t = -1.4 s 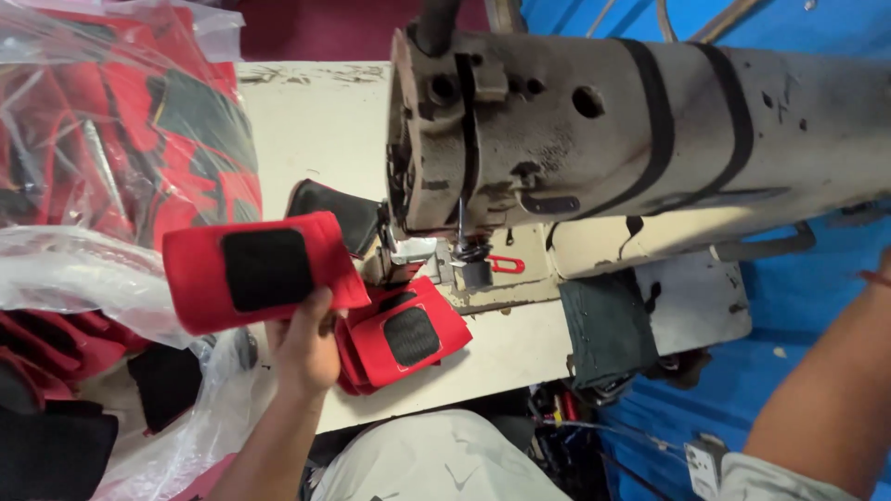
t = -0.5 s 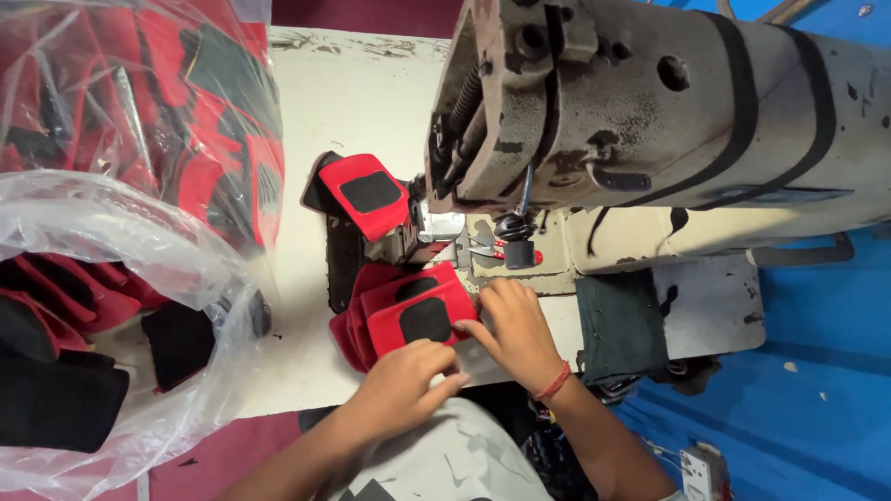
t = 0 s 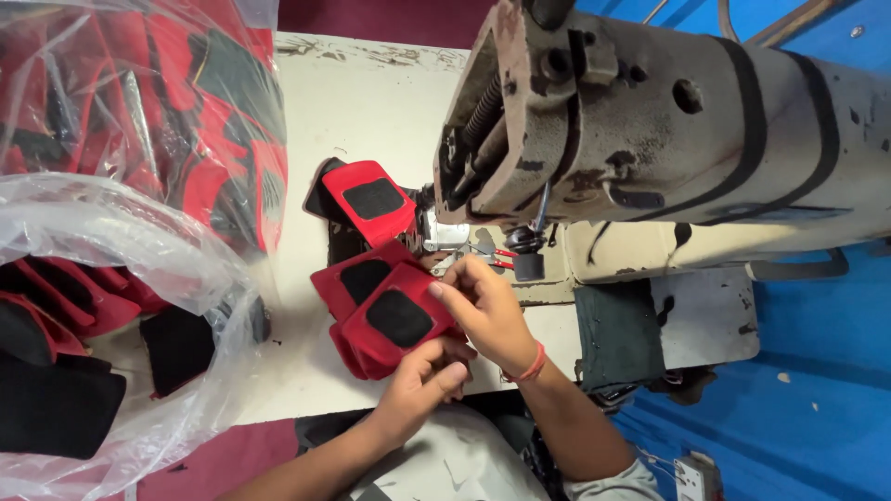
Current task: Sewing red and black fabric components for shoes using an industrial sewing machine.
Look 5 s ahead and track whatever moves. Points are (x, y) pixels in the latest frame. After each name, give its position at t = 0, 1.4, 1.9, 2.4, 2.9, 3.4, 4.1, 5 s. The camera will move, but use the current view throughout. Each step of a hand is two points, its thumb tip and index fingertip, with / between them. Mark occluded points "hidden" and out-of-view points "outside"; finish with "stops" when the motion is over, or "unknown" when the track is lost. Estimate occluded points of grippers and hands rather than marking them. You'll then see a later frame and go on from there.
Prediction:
red fabric shoe piece with black patch: (398, 319) (357, 230) (357, 190) (359, 186) (361, 182) stops
red-handled thread snips: (503, 259) hidden hidden (497, 258) (543, 246) (501, 233) hidden (524, 257)
left hand: (459, 372)/(471, 360) (396, 249)/(388, 235) (402, 216)/(404, 217) (402, 208)/(407, 213) (400, 235)/(390, 198) (407, 201)/(409, 179) (437, 135)/(440, 117) (376, 208)/(389, 219)
right hand: (436, 294)/(446, 292) (443, 275)/(445, 256) (488, 272)/(496, 248) (504, 266)/(520, 257) (533, 262)/(532, 245) (521, 245)/(531, 240) (510, 233)/(510, 218) (597, 278)/(595, 283)

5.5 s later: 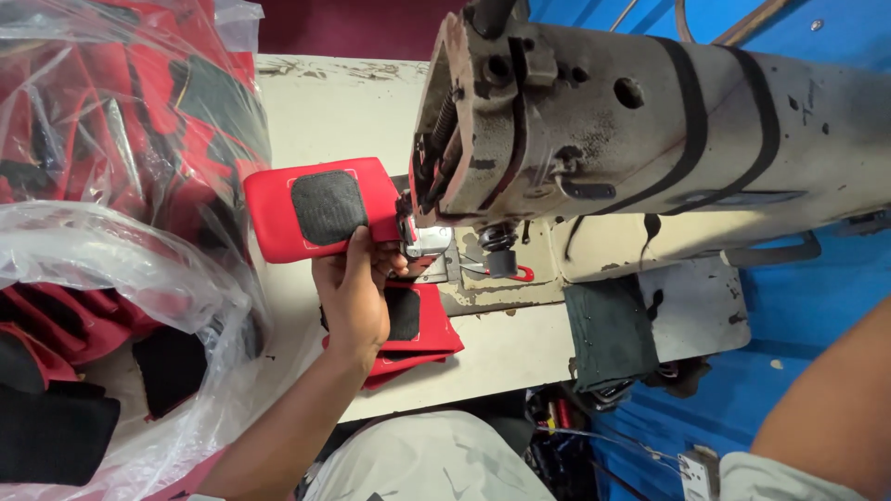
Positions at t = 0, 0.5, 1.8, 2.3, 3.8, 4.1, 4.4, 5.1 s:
red fabric shoe piece with black patch: (326, 207) (319, 219) (372, 316) (376, 308) (381, 303) (453, 292) stops
left hand: (363, 231)/(380, 235) (359, 237)/(369, 235) (361, 273)/(361, 255) (362, 261)/(362, 247) (366, 241)/(375, 239) (405, 279)/(398, 247) (398, 276)/(392, 243) (398, 280)/(392, 249)

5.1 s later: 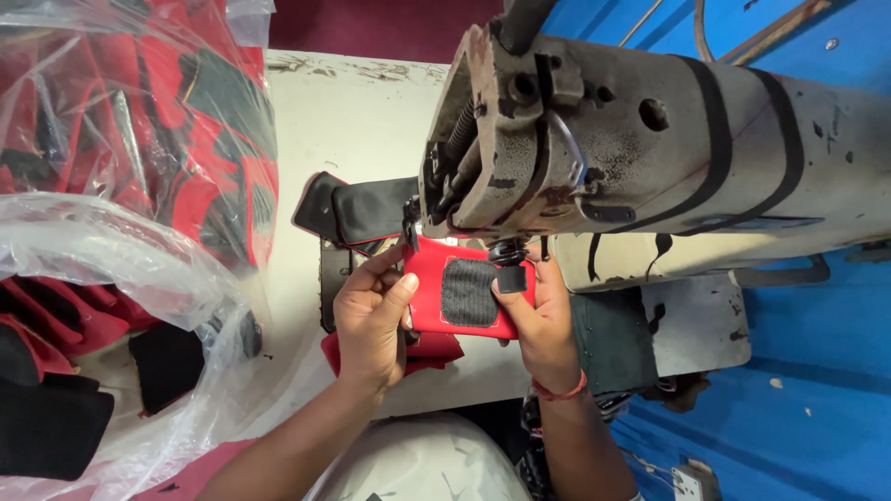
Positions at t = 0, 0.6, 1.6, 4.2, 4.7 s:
red fabric shoe piece with black patch: (468, 291) (473, 275) (452, 250) (363, 203) (352, 267)
left hand: (412, 281)/(406, 249) (417, 291)/(413, 270) (402, 252)/(395, 231) (363, 250)/(371, 237) (361, 296)/(374, 264)
right hand: (502, 281)/(510, 239) (509, 300)/(538, 252) (507, 247)/(516, 214) unknown

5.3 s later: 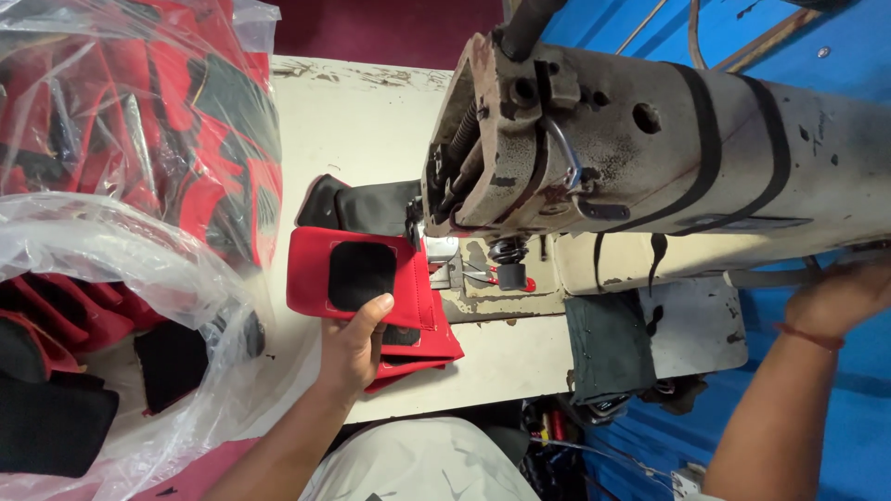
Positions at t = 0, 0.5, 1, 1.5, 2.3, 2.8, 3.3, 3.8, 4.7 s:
red fabric shoe piece with black patch: (359, 277) (358, 274) (359, 255) (357, 226) (356, 209) (477, 287) (475, 303) (475, 287) (458, 250)
left hand: (385, 299)/(372, 272) (376, 294)/(371, 274) (382, 276)/(380, 260) (378, 247)/(379, 231) (337, 216)/(334, 198) (400, 377)/(396, 373) (415, 297)/(408, 276) (412, 297)/(410, 282) (411, 258)/(397, 254)
right hand: outside/(881, 220) (617, 325)/(621, 324) (471, 344)/(469, 336) (469, 339)/(468, 333) (470, 339)/(469, 333) (507, 317)/(506, 285) (507, 345)/(541, 289) (510, 323)/(537, 271) (516, 260)/(526, 217)

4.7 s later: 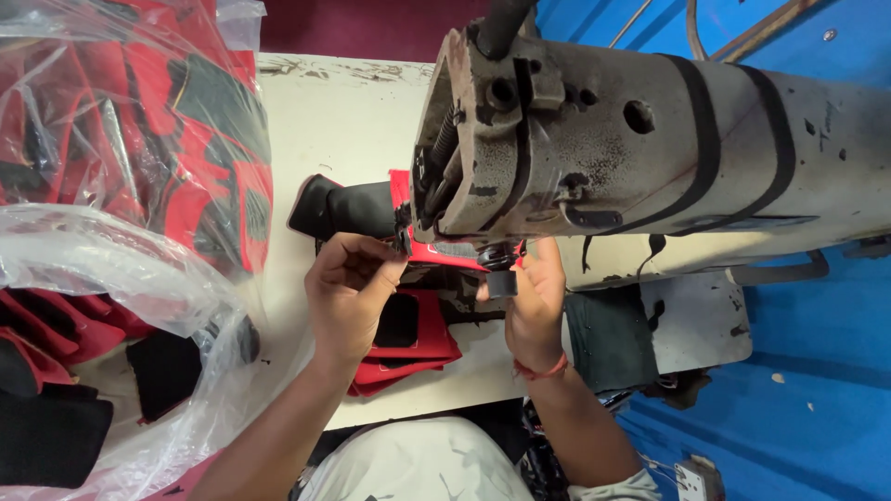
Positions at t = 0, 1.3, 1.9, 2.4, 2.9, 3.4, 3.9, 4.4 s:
red fabric shoe piece with black patch: (448, 252) (374, 187) (358, 210) (368, 210) (355, 287) (348, 273) (345, 241) (345, 230)
gray metal sewing machine lever: (780, 274) (780, 274) (780, 274) (780, 274) (780, 274) (780, 274) (780, 274) (739, 282)
left hand: (399, 261)/(384, 258) (384, 232)/(389, 229) (373, 250)/(370, 236) (331, 232)/(351, 220) (367, 321)/(357, 288) (364, 303)/(360, 281) (361, 270)/(363, 259) (361, 255)/(364, 246)
right hand: (508, 261)/(519, 215) (500, 267)/(511, 238) outside/(886, 240) outside/(881, 246) (432, 333)/(437, 299) (426, 321)/(429, 283) (669, 297)/(700, 281) (672, 279)/(713, 268)

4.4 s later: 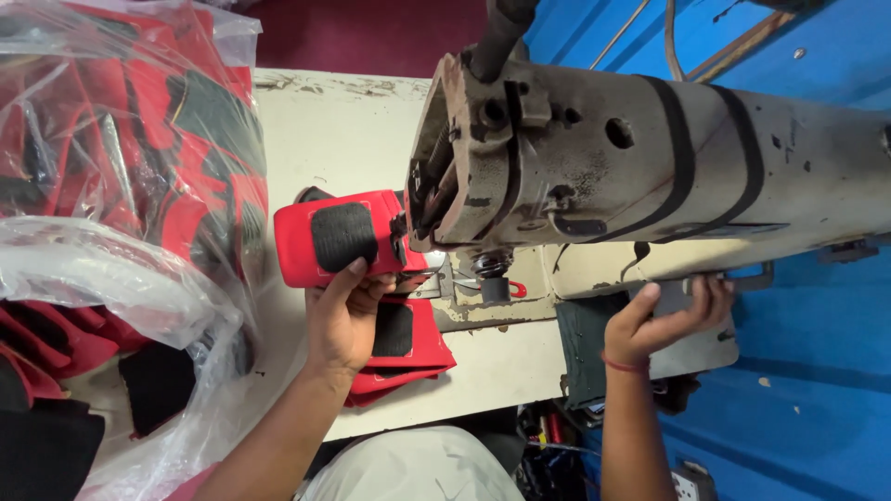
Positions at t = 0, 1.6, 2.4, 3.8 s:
red fabric shoe piece with black patch: (344, 238) (331, 141) (362, 192) hidden
red fabric shoe piece with black patch: (395, 331) (395, 331) (392, 339) (345, 220)
gray metal sewing machine lever: (724, 285) (759, 265) stops
left hand: (359, 262)/(362, 253) (320, 162)/(305, 148) (450, 442)/(450, 420) (367, 241)/(371, 233)

